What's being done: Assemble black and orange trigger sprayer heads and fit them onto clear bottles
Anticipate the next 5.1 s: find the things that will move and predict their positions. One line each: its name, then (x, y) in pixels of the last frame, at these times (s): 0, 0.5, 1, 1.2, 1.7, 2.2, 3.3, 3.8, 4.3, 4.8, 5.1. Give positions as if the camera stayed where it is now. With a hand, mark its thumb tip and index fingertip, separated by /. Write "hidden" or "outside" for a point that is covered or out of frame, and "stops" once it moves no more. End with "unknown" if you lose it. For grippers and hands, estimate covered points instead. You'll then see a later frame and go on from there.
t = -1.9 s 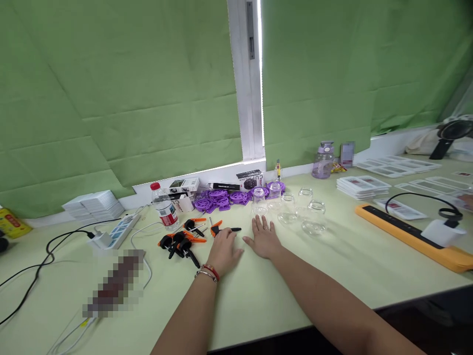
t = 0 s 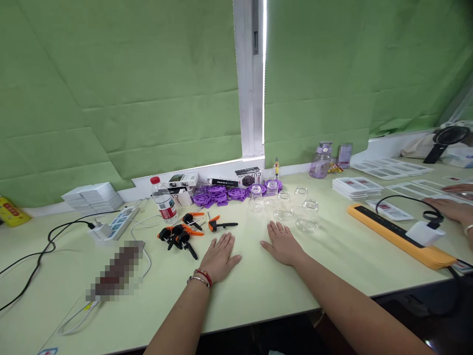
clear bottle: (308, 216) (308, 216) (308, 216) (308, 216) (308, 216) (308, 216) (308, 215) (309, 210) (255, 211) (252, 222) (245, 228)

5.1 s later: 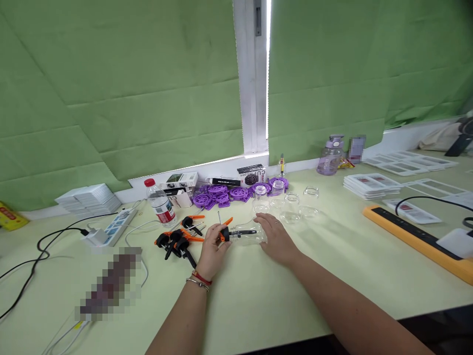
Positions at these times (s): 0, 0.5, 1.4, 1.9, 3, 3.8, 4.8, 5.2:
left hand: (229, 241)/(228, 227) (228, 234)/(227, 229) (225, 233)/(229, 236) (228, 236)/(232, 240) (231, 235)/(231, 241) (226, 232)/(230, 239) stops
right hand: (268, 241)/(254, 222) (267, 242)/(253, 223) (260, 245)/(253, 221) (257, 252)/(253, 220) (256, 237)/(254, 227) (256, 249)/(256, 222) (263, 224)/(255, 229) (259, 235)/(254, 219)

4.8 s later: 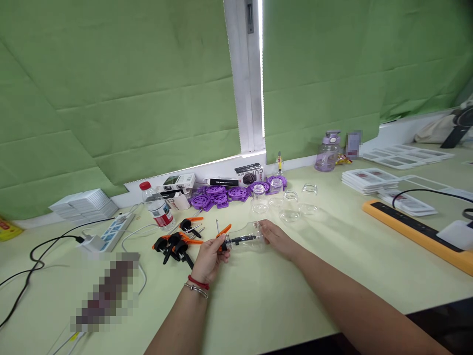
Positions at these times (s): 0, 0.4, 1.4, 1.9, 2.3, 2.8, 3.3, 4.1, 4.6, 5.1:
right hand: (262, 224)/(254, 230) (259, 236)/(253, 219) (262, 226)/(254, 230) (261, 224)/(255, 235) (261, 230)/(254, 229) (261, 231)/(253, 228) (261, 235)/(253, 221) (260, 228)/(253, 232) (258, 232)/(252, 221) (260, 243)/(255, 215)

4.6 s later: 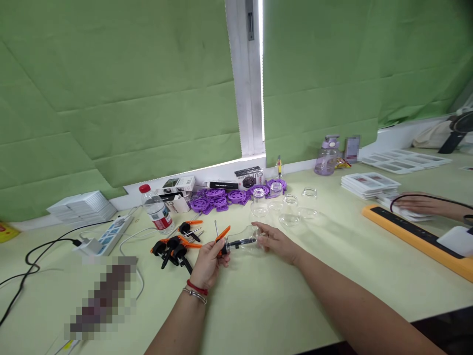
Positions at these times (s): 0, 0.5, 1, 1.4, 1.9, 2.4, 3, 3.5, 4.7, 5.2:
black and orange trigger sprayer head: (223, 246) (222, 244) (222, 245) (224, 246) (222, 246) (222, 246) (217, 241) (231, 208) (227, 199) (227, 199)
clear bottle: (248, 241) (247, 238) (247, 239) (249, 240) (248, 241) (247, 242) (243, 245) (236, 228) (230, 215) (230, 215)
black and orange trigger sprayer head: (173, 245) (173, 245) (173, 245) (173, 245) (173, 245) (173, 245) (173, 245) (173, 241) (188, 229) (210, 240)
clear bottle: (289, 211) (289, 211) (289, 211) (289, 211) (289, 211) (289, 211) (289, 211) (289, 211) (288, 210) (269, 219)
left hand: (227, 240)/(228, 246) (225, 238)/(226, 245) (224, 238)/(226, 245) (227, 240)/(228, 246) (226, 239)/(228, 245) (225, 239)/(227, 247) (224, 235)/(222, 245) (184, 238)/(184, 233) (192, 226)/(187, 221) (210, 233)/(211, 230)
right hand: (258, 236)/(252, 225) (260, 248)/(255, 219) (258, 244)/(254, 218) (259, 231)/(251, 226) (259, 242)/(251, 223) (256, 237)/(250, 227) (251, 255)/(246, 227) (234, 235)/(240, 218) (277, 214)/(297, 197) (268, 233)/(271, 209)

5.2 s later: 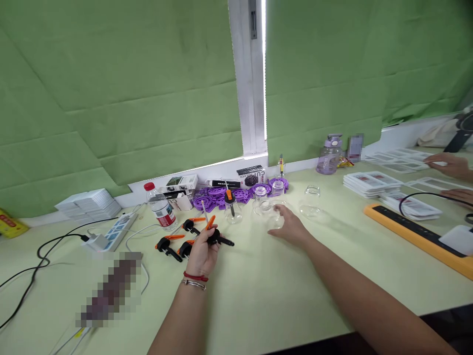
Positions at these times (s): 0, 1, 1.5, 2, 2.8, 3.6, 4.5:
black and orange trigger sprayer head: (214, 236) (222, 242) (230, 248) (229, 246) (233, 248) (226, 242) (227, 244)
clear bottle: (271, 217) (257, 241) (255, 245) (255, 246) (257, 246) (251, 241) (251, 244)
left hand: (213, 230)/(214, 227) (225, 228)/(226, 240) (229, 231)/(236, 248) (227, 231)/(235, 246) (234, 232)/(237, 250) (226, 229)/(229, 241) (227, 231)/(228, 244)
right hand: (270, 230)/(273, 208) (265, 258)/(257, 231) (264, 261)/(255, 235) (264, 258)/(254, 236) (261, 255)/(258, 231) (258, 253)/(255, 226) (259, 230)/(255, 227)

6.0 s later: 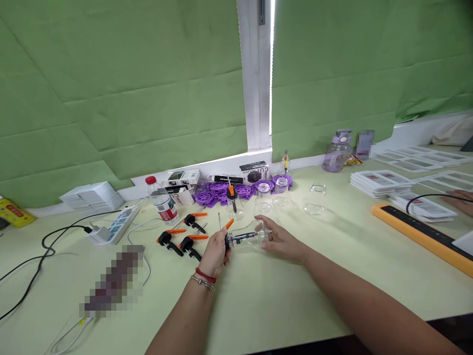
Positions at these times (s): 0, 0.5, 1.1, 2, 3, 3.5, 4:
right hand: (262, 245)/(256, 219) (264, 226)/(260, 231) (262, 241)/(256, 223) (264, 250)/(253, 237) (269, 225)/(256, 224) (264, 231)/(256, 221) (264, 226)/(256, 229)

